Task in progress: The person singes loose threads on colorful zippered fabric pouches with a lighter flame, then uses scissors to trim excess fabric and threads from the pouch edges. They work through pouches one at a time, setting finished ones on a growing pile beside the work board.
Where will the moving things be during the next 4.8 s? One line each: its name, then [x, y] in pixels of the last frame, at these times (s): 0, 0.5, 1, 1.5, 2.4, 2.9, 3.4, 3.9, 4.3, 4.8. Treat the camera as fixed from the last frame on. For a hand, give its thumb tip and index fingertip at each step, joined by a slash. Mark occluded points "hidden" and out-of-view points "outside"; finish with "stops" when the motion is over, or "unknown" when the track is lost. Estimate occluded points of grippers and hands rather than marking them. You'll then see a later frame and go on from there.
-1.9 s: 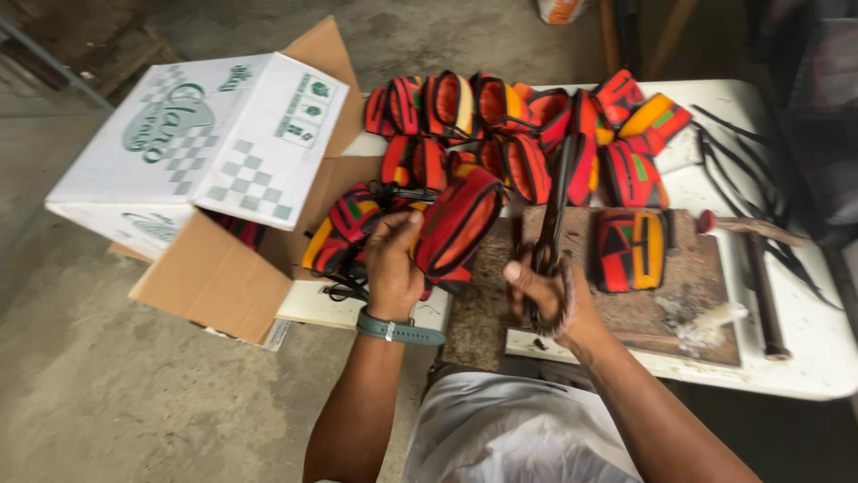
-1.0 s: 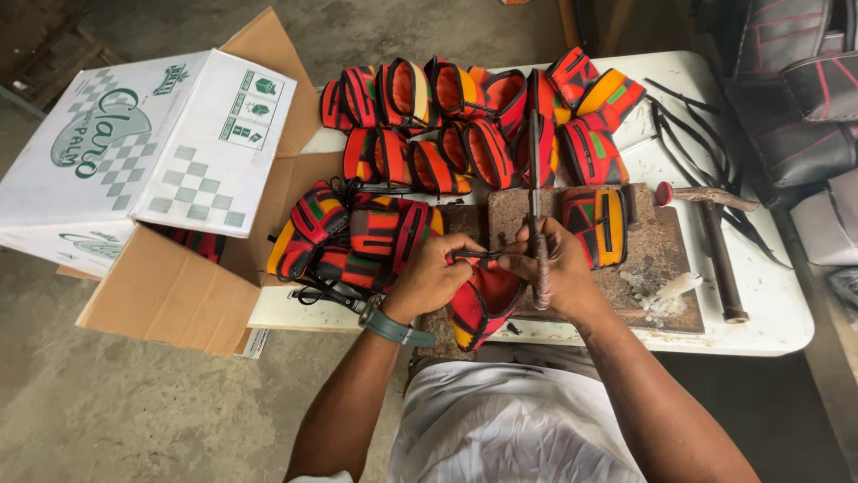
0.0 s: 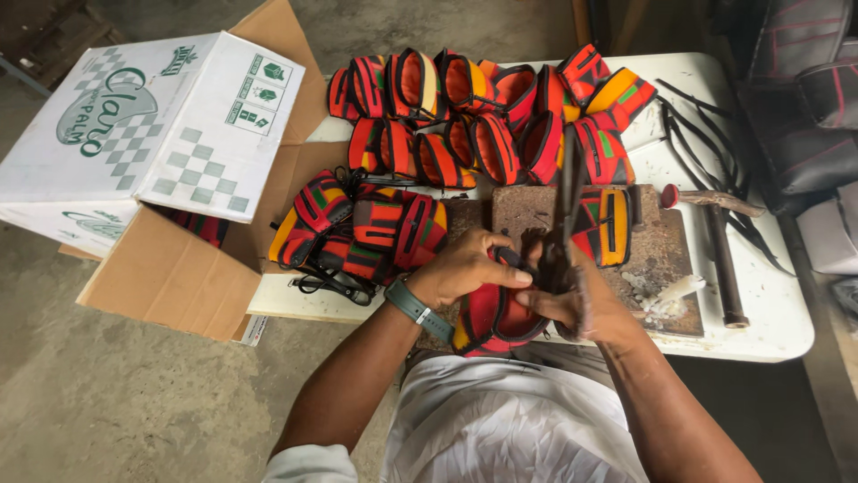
large scissors with wrapped handle: [563, 235] [613, 262] [609, 338] [596, 338] [602, 299] [573, 241] [564, 236] [548, 240] [560, 252] [565, 251]
red zippered fabric pouch: [496, 315] [517, 294] [512, 297] [508, 302] [499, 249] [501, 264] [497, 320] [487, 321] [491, 326] [491, 329]
left hand: [526, 280]/[520, 275] [522, 246]/[525, 251] [537, 250]/[540, 251] [546, 252]/[523, 266] [488, 205]/[491, 196] [506, 288]/[480, 249] [521, 289]/[538, 250] [509, 273]/[516, 272] [497, 286]/[513, 282] [516, 292]/[515, 285]
right hand: [520, 295]/[533, 260] [563, 300]/[584, 277] [589, 355]/[590, 335] [575, 363]/[590, 363] [573, 361]/[576, 338] [520, 269]/[542, 252] [529, 286]/[535, 255] [525, 296]/[532, 268] [531, 302]/[537, 275] [534, 300]/[539, 274]

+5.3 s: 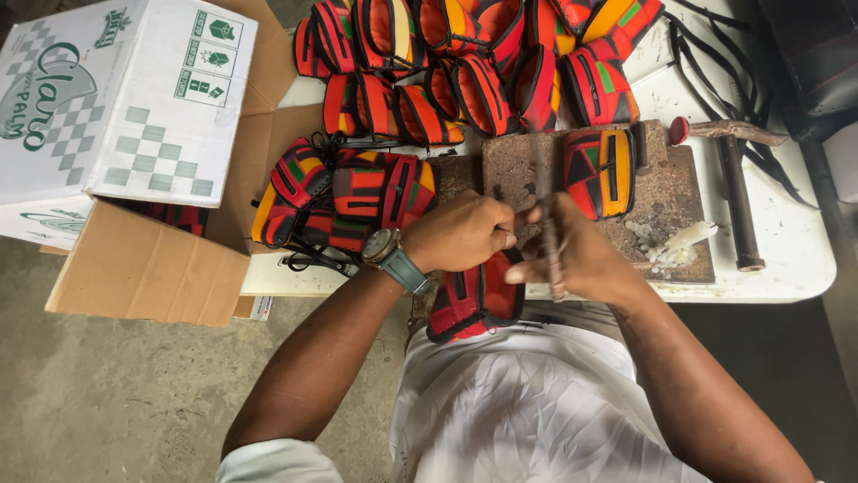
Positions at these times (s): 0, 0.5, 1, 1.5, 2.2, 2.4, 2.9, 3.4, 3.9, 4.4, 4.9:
large scissors with wrapped handle: [548, 221] [522, 196] [534, 195] [517, 205] [535, 184] [618, 230] [531, 299] [518, 291] [533, 313] [572, 329] [585, 322]
red zippered fabric pouch: [475, 295] [478, 291] [478, 292] [490, 299] [465, 310] [447, 292] [457, 271] [441, 273] [415, 241] [559, 175] [535, 159]
left hand: [508, 241]/[503, 237] [474, 247]/[490, 236] [494, 248]/[491, 244] [494, 260]/[499, 241] [503, 273]/[496, 267] [487, 252]/[484, 249] [483, 221]/[480, 222] [472, 223]/[469, 224] [458, 190]/[448, 188] [591, 131]/[587, 126] [503, 99]/[492, 80]
right hand: [514, 274]/[532, 225] [505, 252]/[516, 223] [512, 248]/[519, 219] [499, 253]/[511, 222] [530, 249]/[536, 220] [571, 270]/[581, 271] [511, 319]/[510, 321] [496, 310]/[505, 318] [520, 338]/[533, 348] [559, 355]/[573, 355] [564, 330]/[578, 331]

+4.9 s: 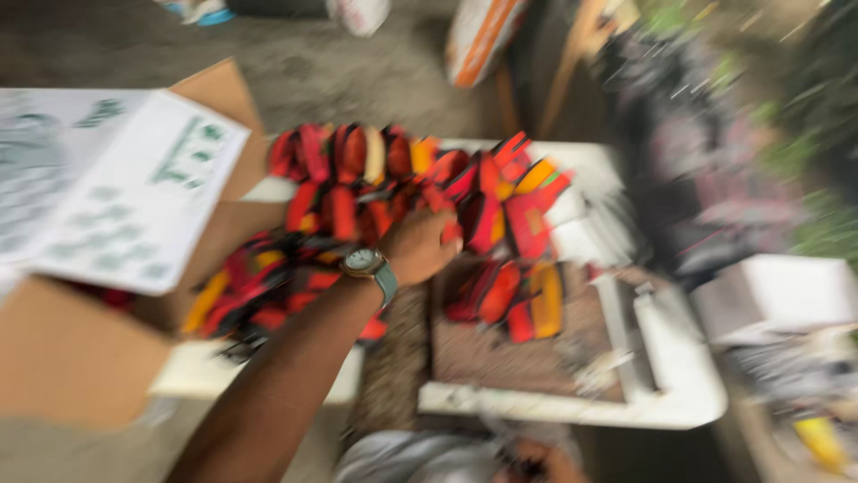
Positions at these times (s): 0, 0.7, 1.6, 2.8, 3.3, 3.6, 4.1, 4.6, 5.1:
large scissors with wrapped handle: [516, 456] [449, 372] [410, 320] [460, 294] [499, 314] [510, 321] [535, 434] [511, 434] [512, 434]
red and orange patchwork zippered pouch: [308, 295] [306, 296] [371, 353] [417, 361] [422, 402] [421, 405] [417, 391] [416, 401] [414, 397]
left hand: [453, 240]/[444, 222] [323, 294]/[296, 275] [360, 312]/[360, 311] [410, 327]/[429, 309] [432, 370]/[437, 361] [439, 369]/[439, 363] [439, 336]/[435, 342] stops
right hand: [497, 465]/[509, 466] [419, 407]/[433, 417] [405, 359]/[420, 319] [457, 345]/[466, 315] [469, 369]/[473, 344] [473, 371]/[483, 349] [527, 465]/[520, 453] [487, 462]/[504, 457] [488, 460]/[500, 453]

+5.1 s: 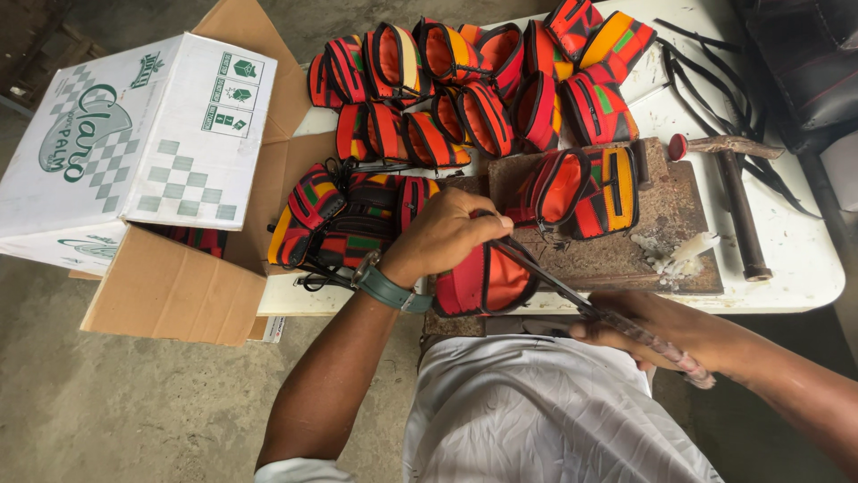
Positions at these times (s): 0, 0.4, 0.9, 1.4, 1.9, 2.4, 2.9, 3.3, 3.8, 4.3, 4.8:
large scissors with wrapped handle: [590, 309] [588, 303] [591, 304] [586, 301] [590, 294] [588, 300] [578, 298] [573, 300] [572, 206] [541, 215] [541, 216]
red and orange patchwork zippered pouch: [484, 282] [489, 285] [489, 284] [481, 284] [483, 278] [484, 276] [481, 276] [467, 261] [492, 219] [483, 272] [507, 287]
left hand: [506, 225]/[500, 233] [512, 230]/[500, 241] [510, 228]/[501, 239] [511, 231]/[498, 237] [525, 224]/[502, 233] [523, 218]/[505, 229] [519, 214]/[498, 231] [504, 202]/[480, 214] [488, 245]/[445, 208] [496, 276]/[492, 207] [490, 251]/[505, 232]
right hand: [565, 332]/[579, 329] [556, 323]/[585, 327] [556, 324]/[598, 330] [553, 322]/[590, 316] [562, 312]/[576, 305] [557, 315]/[572, 309] [546, 308]/[571, 316] [558, 329]/[576, 332] [529, 238]/[523, 235] [516, 264]/[523, 241] [528, 253]/[537, 229]

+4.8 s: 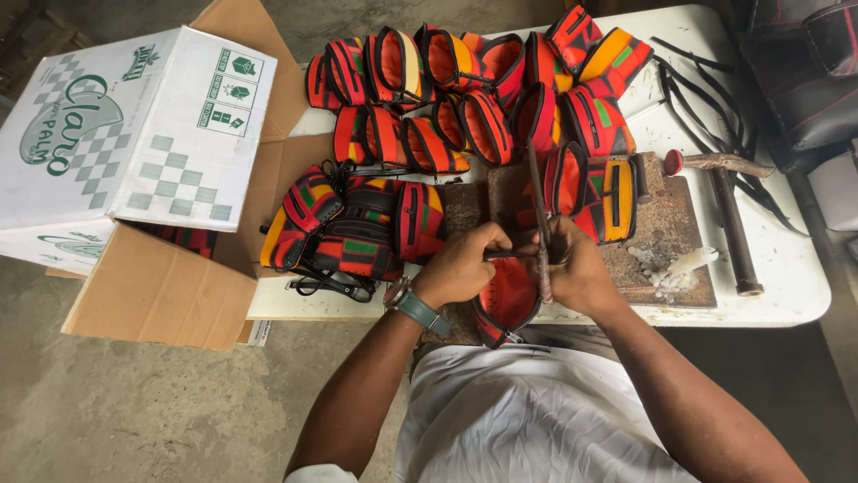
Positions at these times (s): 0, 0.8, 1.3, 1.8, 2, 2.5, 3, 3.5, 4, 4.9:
large scissors with wrapped handle: [542, 228] [549, 235] [537, 231] [543, 220] [579, 225] [586, 336] [581, 332] [586, 285] [571, 249] [598, 251]
red and orange patchwork zippered pouch: [505, 298] [507, 313] [500, 315] [482, 314] [485, 309] [493, 301] [494, 310] [504, 314] [521, 330] [502, 212]
left hand: [490, 261]/[505, 243] [525, 265]/[516, 261] [525, 273]/[519, 269] [517, 280]/[515, 275] [518, 270]/[518, 268] [523, 253]/[527, 255] [529, 262]/[529, 265] [526, 263]/[523, 263] [511, 270]/[525, 259] [508, 174]/[495, 132]
right hand: [528, 265]/[537, 241] [529, 297]/[541, 253] [535, 279]/[542, 253] [534, 273]/[543, 248] [554, 269]/[573, 256] [572, 357]/[569, 358] [563, 349]/[567, 358] [555, 315]/[562, 330] [535, 294]/[539, 291] [570, 276]/[567, 298]

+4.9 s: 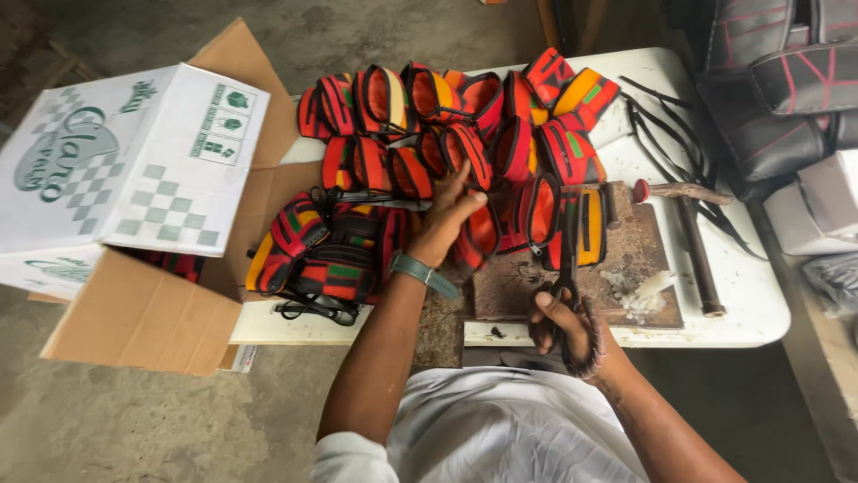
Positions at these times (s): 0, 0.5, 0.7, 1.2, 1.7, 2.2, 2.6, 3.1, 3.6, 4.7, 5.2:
large scissors with wrapped handle: [568, 275] [568, 330] [581, 310] [598, 324] [578, 333] [549, 276] [520, 250] [533, 262] [576, 263] [616, 348] [579, 376]
red zippered fabric pouch: [530, 212] [540, 207] [549, 210] stops
red and orange patchwork zippered pouch: [475, 239] [509, 220] [517, 221] [509, 214] stops
red pouch with green and yellow patches: [397, 241] [397, 241] [397, 241] [405, 242] [396, 243] [424, 263] [460, 297] [496, 328] [501, 355] [486, 329] [474, 347]
patchwork pouch with yellow zipper band: [583, 225] [583, 225] [593, 213] stops
short dark metal bar: [609, 204] [609, 204] [617, 199] [641, 199] stops
left hand: [484, 202]/[472, 163] [518, 200]/[503, 170] [535, 207]/[514, 173] [437, 250]/[391, 212] [479, 260]/[441, 206] [427, 299]/[421, 299] [494, 341]/[457, 291] [490, 300]/[510, 261] [497, 313]/[516, 281] [493, 275]/[492, 282] [503, 292]/[494, 297]
right hand: [542, 299]/[541, 321] [546, 352]/[549, 380] [561, 330]/[558, 351] [569, 349]/[572, 364] [550, 357]/[561, 376] [511, 313]/[531, 323] [489, 287]/[503, 276] [517, 299]/[531, 285] [544, 311]/[550, 288] [609, 385]/[599, 367] [559, 399]/[578, 404]

